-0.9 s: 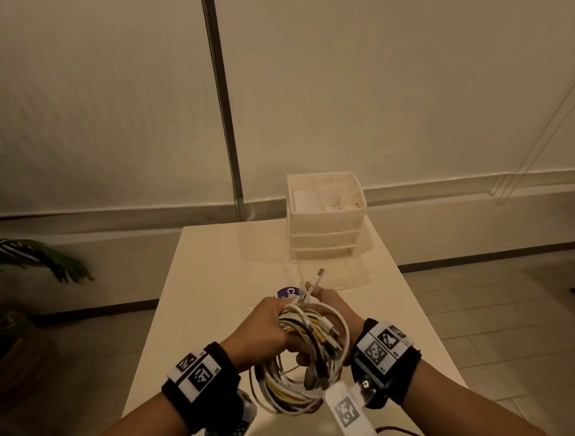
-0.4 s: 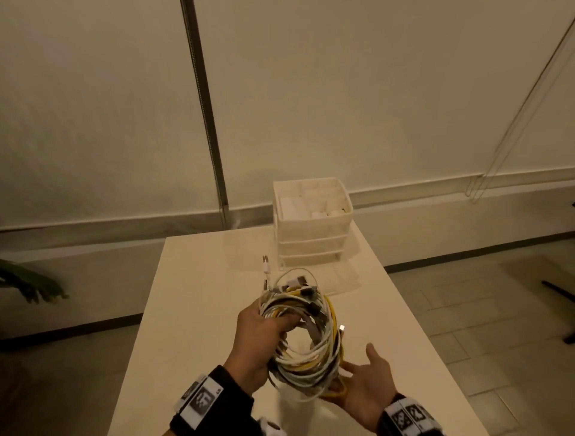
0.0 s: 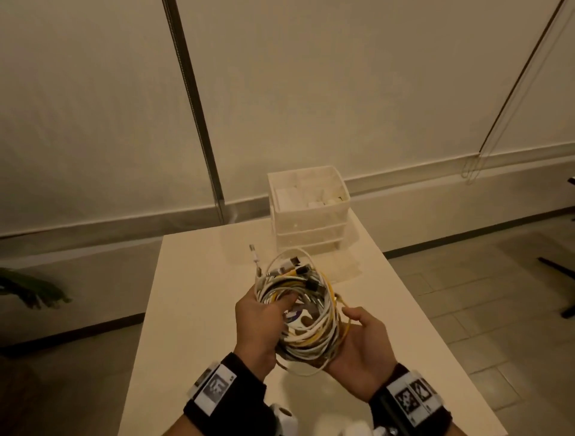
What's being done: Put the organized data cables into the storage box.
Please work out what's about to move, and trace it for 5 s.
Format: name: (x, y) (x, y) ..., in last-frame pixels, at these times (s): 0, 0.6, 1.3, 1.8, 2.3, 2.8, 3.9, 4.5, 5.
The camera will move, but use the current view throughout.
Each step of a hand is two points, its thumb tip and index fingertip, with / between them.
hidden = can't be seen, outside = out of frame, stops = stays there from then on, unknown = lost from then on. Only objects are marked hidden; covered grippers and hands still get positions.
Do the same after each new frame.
coiled bundle of data cables: (301, 315) (326, 336) (332, 263) (317, 269) (314, 261) stops
left hand: (295, 297)/(288, 279) (323, 314)/(317, 299) (321, 251)/(327, 254) (306, 262)/(314, 264) (306, 250)/(297, 247) (318, 257)/(307, 246) (283, 262)/(266, 241) (283, 250)/(281, 248) (300, 277)/(279, 240)
right hand: (337, 310)/(304, 315) (336, 318)/(329, 316) (343, 241)/(340, 253) (325, 249)/(327, 256) (319, 248)/(328, 237) (325, 256)/(319, 251) (357, 244)/(355, 222) (337, 245)/(339, 232) (350, 264)/(336, 234)

